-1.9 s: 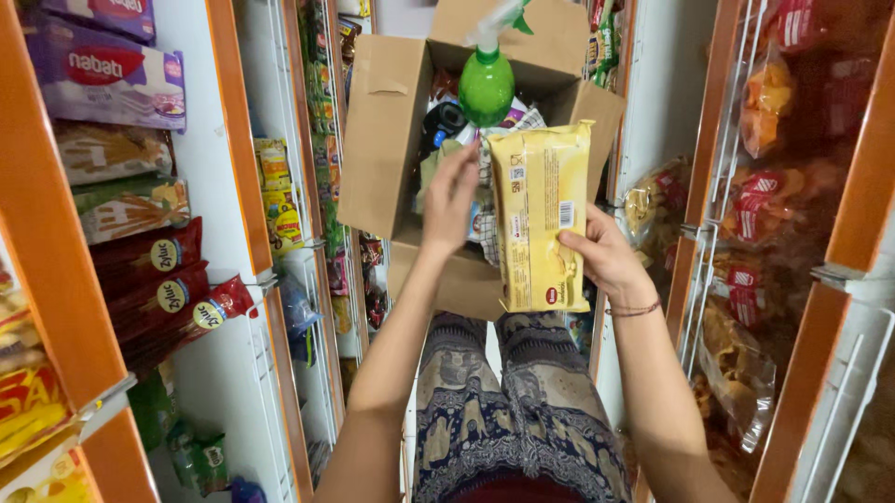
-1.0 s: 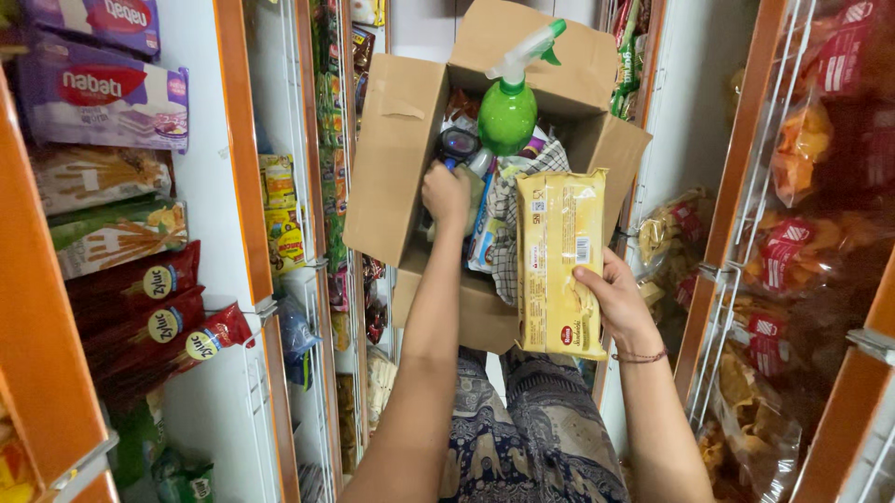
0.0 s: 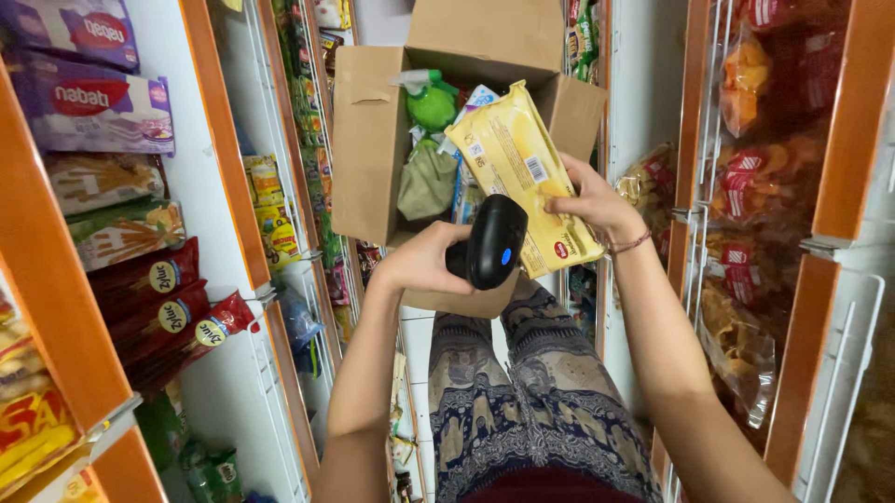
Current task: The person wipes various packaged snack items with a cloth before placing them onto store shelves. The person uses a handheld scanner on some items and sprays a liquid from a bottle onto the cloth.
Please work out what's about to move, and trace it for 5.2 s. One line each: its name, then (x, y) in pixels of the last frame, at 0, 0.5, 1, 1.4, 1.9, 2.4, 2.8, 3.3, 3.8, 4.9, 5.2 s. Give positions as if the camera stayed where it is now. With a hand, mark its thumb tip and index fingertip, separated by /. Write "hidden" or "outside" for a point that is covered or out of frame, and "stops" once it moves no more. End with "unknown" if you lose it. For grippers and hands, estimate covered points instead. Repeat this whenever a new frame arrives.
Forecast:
yellow Roma Sandwichi biscuit pack: (524, 179) (535, 176) (556, 190) (499, 205) (425, 261) outside outside hidden hidden hidden hidden
black handheld barcode scanner: (489, 243) (461, 209) (454, 155) (440, 215) stops
left hand: (469, 289)/(492, 250) (460, 262)/(451, 211) (473, 177)/(435, 150) (522, 230)/(478, 180) (398, 307)/(387, 236) outside unknown
right hand: (545, 209)/(531, 156) (554, 203)/(548, 153) (564, 216)/(564, 176) (529, 234)/(518, 189) (487, 332)/(472, 256) outside/(331, 413) outside unknown

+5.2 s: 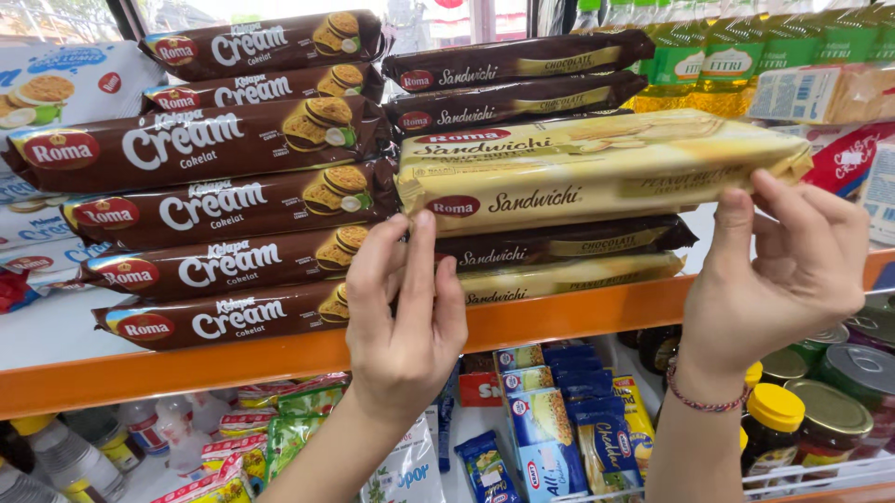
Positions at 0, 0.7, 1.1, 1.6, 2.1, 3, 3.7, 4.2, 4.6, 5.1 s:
yellow Roma Sandwichi biscuit pack: (601, 168) (579, 152) (576, 160) (584, 192) hidden hidden hidden hidden hidden hidden
left hand: (440, 254)/(422, 214) (488, 273)/(455, 201) (485, 280)/(453, 210) (523, 378)/(497, 310) outside outside outside outside outside outside
right hand: (733, 189)/(761, 175) (655, 211)/(679, 179) (650, 221)/(662, 188) (638, 302)/(649, 274) outside outside outside outside outside outside

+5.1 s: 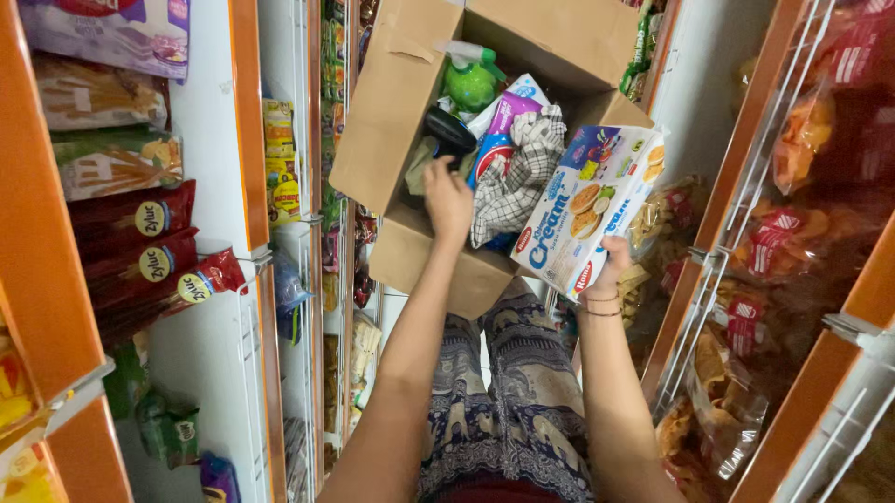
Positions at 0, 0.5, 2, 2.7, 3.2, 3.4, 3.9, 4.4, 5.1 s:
olive green cloth: (421, 165) (429, 156) (412, 244) (426, 354) (377, 412) (442, 414) (343, 305) (485, 388) (493, 296)
white Roma Kelapa Cream biscuit pack: (589, 210) (556, 221) (520, 298) (604, 249) (453, 284) (511, 269) (490, 319) (527, 258) (688, 204)
left hand: (456, 177)/(451, 158) (425, 173)/(426, 173) (468, 278)/(445, 215) (387, 339)/(411, 295) (458, 395)/(391, 355) (502, 415)/(518, 427) (448, 327)/(421, 275) (504, 382)/(517, 352) (502, 318)/(512, 289)
right hand: (609, 238)/(591, 205) (585, 247)/(558, 214) (546, 288)/(509, 239) (626, 241)/(569, 188) (599, 231)/(567, 186) (598, 294)/(524, 212) (553, 288)/(486, 249) (620, 261)/(531, 220) (803, 219)/(757, 151)

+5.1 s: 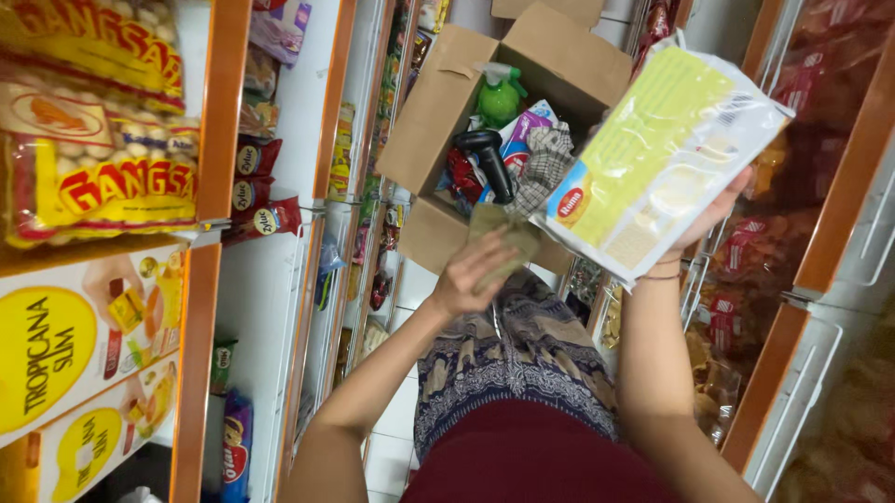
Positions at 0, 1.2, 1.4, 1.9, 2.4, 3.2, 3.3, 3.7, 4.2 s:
white checkered cloth: (541, 170) (560, 167) (584, 201) (534, 172) (508, 248) (432, 191) (468, 230) (458, 151) (540, 204)
olive green cloth: (501, 240) (484, 138) stops
white Roma Kelapa Cream biscuit pack: (660, 161) (644, 224) (636, 214) (587, 209) (586, 160) (508, 143) (552, 165) (538, 222) (527, 166)
left hand: (507, 270)/(516, 242) (547, 181)/(542, 159) (580, 251)/(590, 191) (573, 228)/(574, 160) (547, 308)/(544, 251) (514, 277)/(451, 216) (536, 286)/(507, 239) (519, 228)/(526, 172) (580, 257)/(621, 252)
right hand: (749, 170)/(713, 118) (702, 223)/(663, 185) (673, 216)/(638, 173) (611, 195)/(568, 175) (660, 161)/(612, 109) (583, 168)/(568, 111) (595, 157)/(540, 129) (581, 214)/(528, 162) (592, 179)/(546, 146)

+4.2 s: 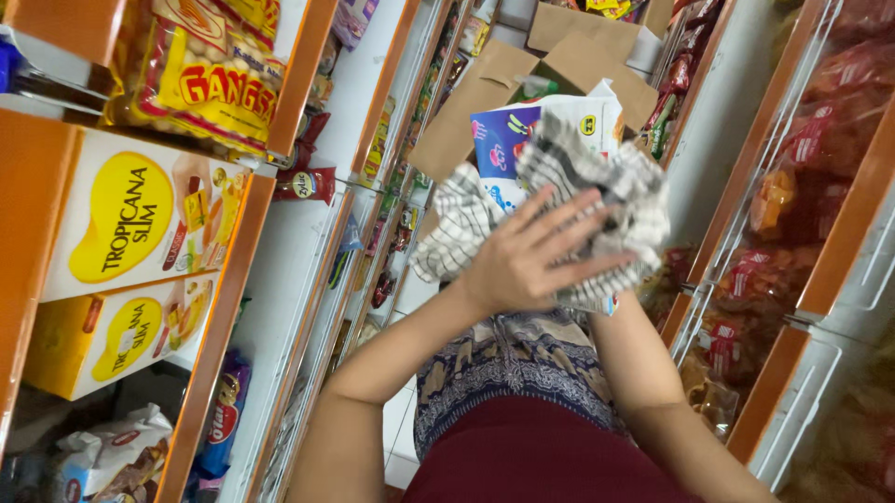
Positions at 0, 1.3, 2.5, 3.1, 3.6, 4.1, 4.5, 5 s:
black handheld barcode scanner: hidden hidden (503, 144) (504, 107) (521, 143) (521, 205) (541, 218) (514, 205)
white checkered cloth: (559, 210) (555, 137) stops
white Roma Kelapa Cream biscuit pack: (545, 175) (609, 201) (625, 188) (603, 185) (592, 195) (608, 192) stops
left hand: (594, 263)/(637, 258) (573, 185)/(590, 170) (517, 153)/(498, 144) (510, 148)/(490, 109) (536, 200)/(522, 160) (533, 244)/(525, 217) (542, 258)/(531, 230) (516, 241)/(505, 215)
right hand: (608, 190)/(564, 157) (590, 227)/(627, 161) (642, 225)/(652, 203) (619, 219)/(629, 195) (632, 217)/(631, 186) (641, 219)/(639, 187) stops

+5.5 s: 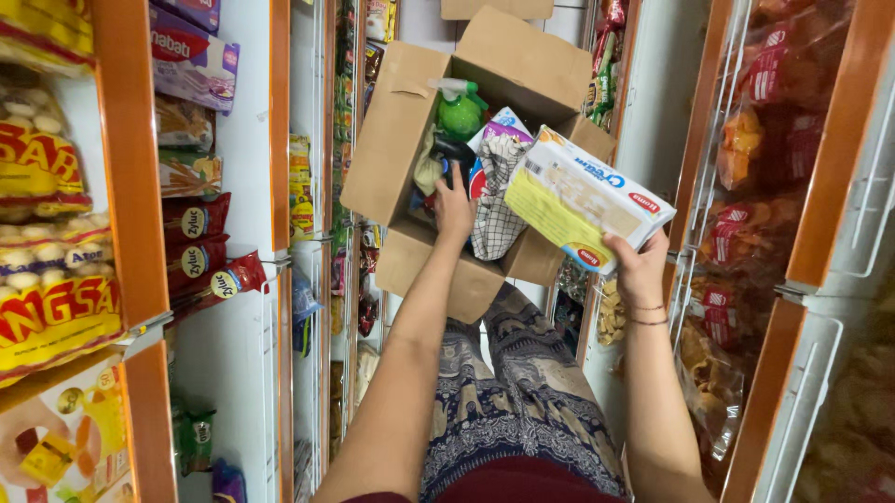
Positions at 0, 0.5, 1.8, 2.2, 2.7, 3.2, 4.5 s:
black handheld barcode scanner: (452, 159) (439, 181) (439, 181) hidden hidden hidden hidden
white Roma Kelapa Cream biscuit pack: (587, 201) (518, 224) outside hidden hidden hidden hidden
left hand: (476, 201)/(453, 161) (486, 236)/(458, 194) unknown
right hand: (609, 238)/(623, 208) (533, 291)/(528, 259) outside unknown

